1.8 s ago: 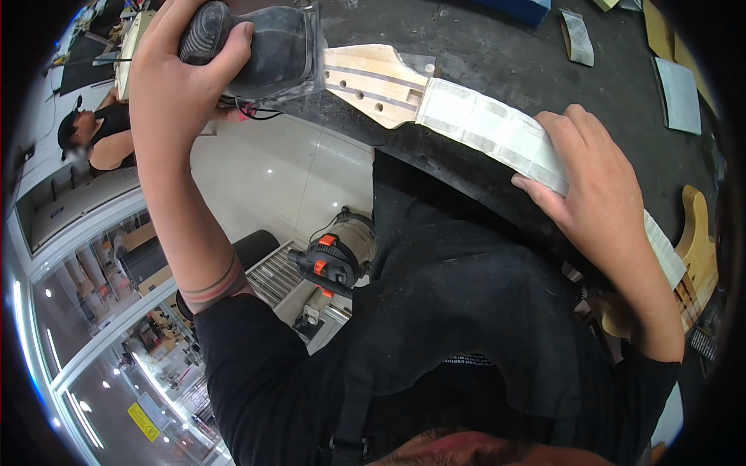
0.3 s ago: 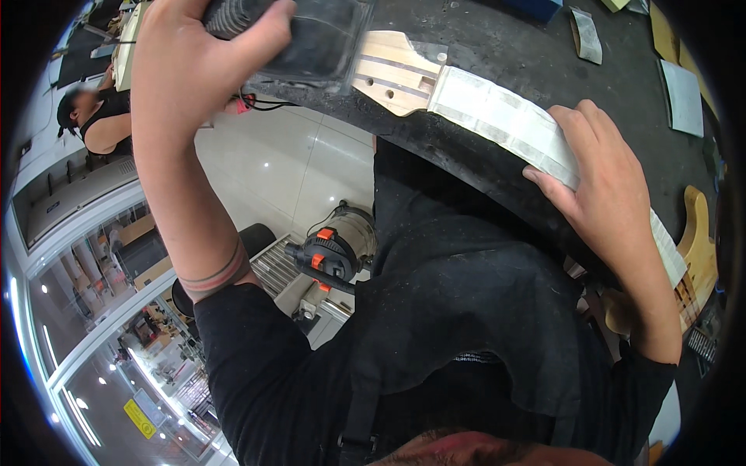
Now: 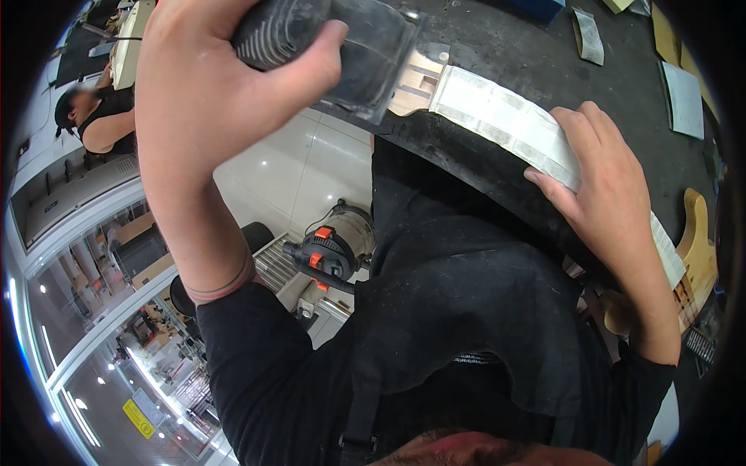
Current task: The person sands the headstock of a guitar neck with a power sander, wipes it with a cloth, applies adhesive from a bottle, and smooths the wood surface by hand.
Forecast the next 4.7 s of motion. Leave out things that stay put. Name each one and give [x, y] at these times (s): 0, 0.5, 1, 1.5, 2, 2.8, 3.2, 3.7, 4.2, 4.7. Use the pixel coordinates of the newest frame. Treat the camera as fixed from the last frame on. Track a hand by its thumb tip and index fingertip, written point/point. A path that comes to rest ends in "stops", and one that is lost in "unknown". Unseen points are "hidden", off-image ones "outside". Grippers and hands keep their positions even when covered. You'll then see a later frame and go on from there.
power sander: [340, 52] [302, 33] [292, 27] [309, 31] [308, 44] [310, 56] [331, 51] [359, 53] [370, 59] [370, 77]
left hand: [328, 24]/outside [297, 12]/outside outside [304, 1]/outside [309, 27]/outside [306, 43]/outside [314, 24]/outside [341, 19]/outside [380, 43]/outside [374, 67]/[383, 4]

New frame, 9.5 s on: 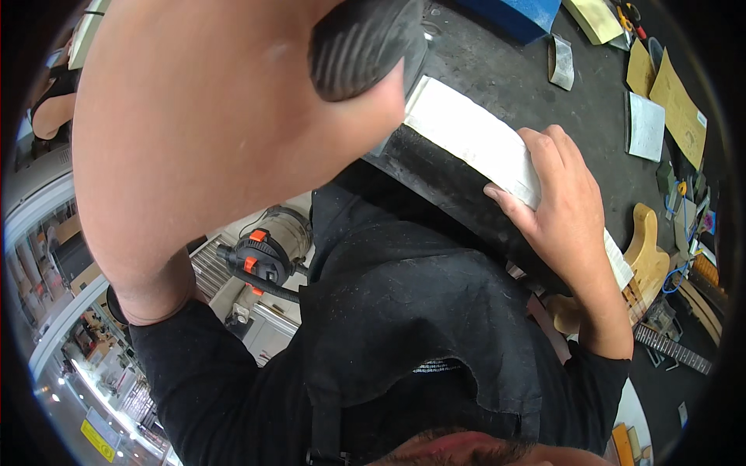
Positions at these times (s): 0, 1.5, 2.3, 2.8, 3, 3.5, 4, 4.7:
power sander: hidden [301, 52] [329, 53] [303, 42] [301, 46] [299, 41] [293, 36] [286, 49]

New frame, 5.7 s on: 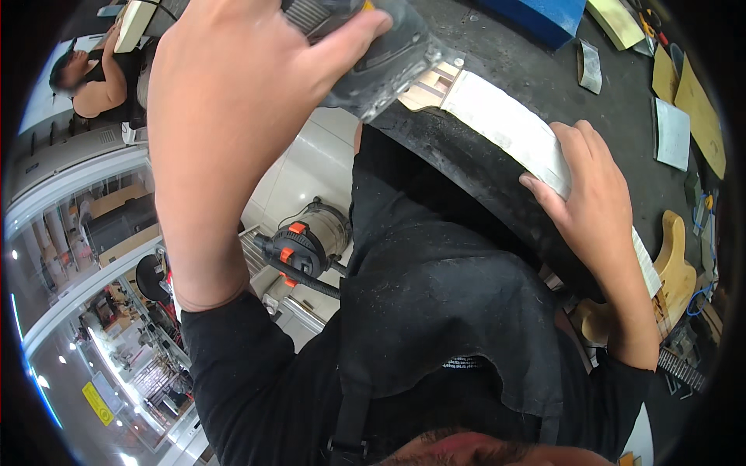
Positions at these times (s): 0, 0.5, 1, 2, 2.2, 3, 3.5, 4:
power sander: [373, 52] [373, 47] [367, 56] [353, 53] [278, 31] [170, 79] [179, 75] [237, 17]
left hand: [388, 4]/outside [375, 4]/outside [392, 24]/outside [373, 25]/outside outside [142, 108]/[142, 90] [169, 99]/[194, 63] [190, 32]/[210, 18]
right hand: [533, 177]/[556, 132] [530, 177]/[553, 130] [532, 177]/[555, 131] [532, 176]/[555, 129] [533, 173]/[554, 126] [596, 72]/[604, 60] [558, 24]/[571, 42] [546, 49]/[558, 59]

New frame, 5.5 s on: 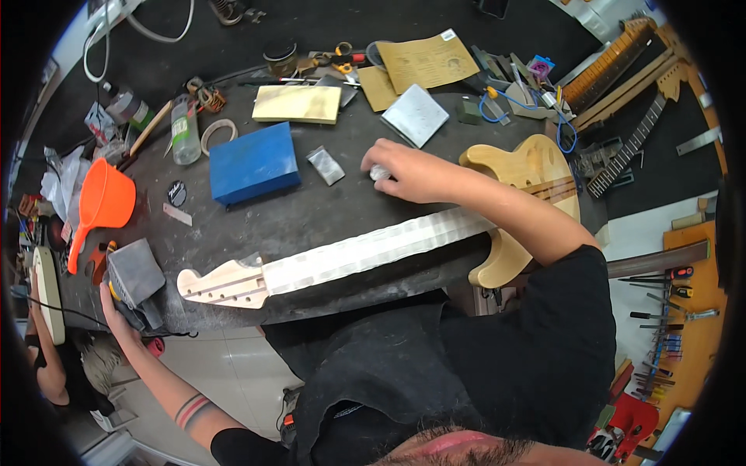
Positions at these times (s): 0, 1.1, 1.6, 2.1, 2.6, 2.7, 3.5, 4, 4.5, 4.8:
large tan-backed sandpaper sheet: [428, 62] [361, 99] [401, 102] [397, 114] [397, 114] [397, 114] [397, 114] [371, 97] [359, 63] [358, 75]
left hand: [102, 285]/[112, 272] [92, 313]/[93, 310] [85, 323]/[86, 319] [147, 383]/[148, 375] [223, 383]/[218, 379] [214, 381]/[211, 376] [237, 321]/[233, 322] [225, 316]/[227, 322] [211, 316]/[206, 314] [206, 314]/[201, 312]
right hand: [381, 183]/[368, 168] [389, 159]/[370, 138] [439, 142]/[432, 142] [488, 124]/[480, 124] [456, 129]/[438, 122] [452, 140]/[435, 129] [435, 107]/[428, 100] [408, 99]/[398, 82] [387, 85]/[376, 72] [405, 80]/[409, 55]

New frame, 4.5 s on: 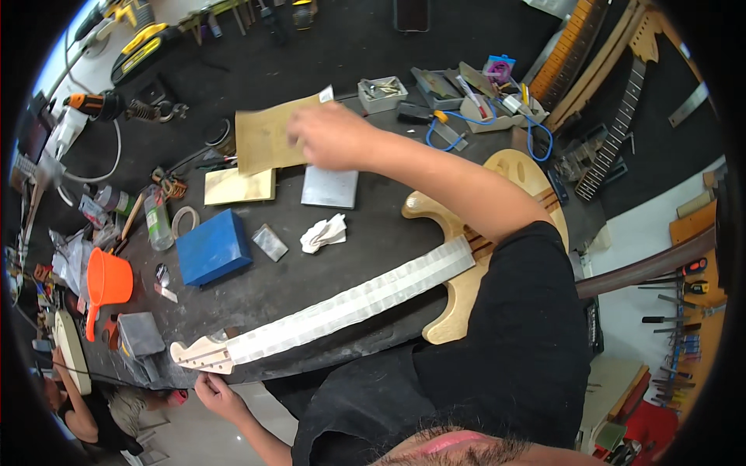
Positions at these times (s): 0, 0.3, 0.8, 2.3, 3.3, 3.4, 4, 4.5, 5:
large tan-backed sandpaper sheet: [280, 134] [292, 139] [254, 197] [292, 234] [308, 132] stops
small tan-backed sandpaper sheet: [345, 124] [345, 124] [284, 183] [318, 151] hidden hidden hidden hidden hidden
left hand: [209, 373]/[206, 371] [205, 371]/[202, 370] [203, 373]/[199, 370] [210, 376]/[206, 374] [222, 376]/[226, 386] [220, 380]/[224, 389] outside [128, 446]/[128, 442] [121, 430]/[122, 430]
right hand: [313, 148]/[301, 137] [342, 129]/[341, 101] [301, 229]/[295, 226] [317, 228]/[294, 188] [219, 233]/[197, 243] [202, 247]/[181, 258] [132, 376]/[137, 377] [116, 377]/[116, 375] [116, 392]/[119, 389]

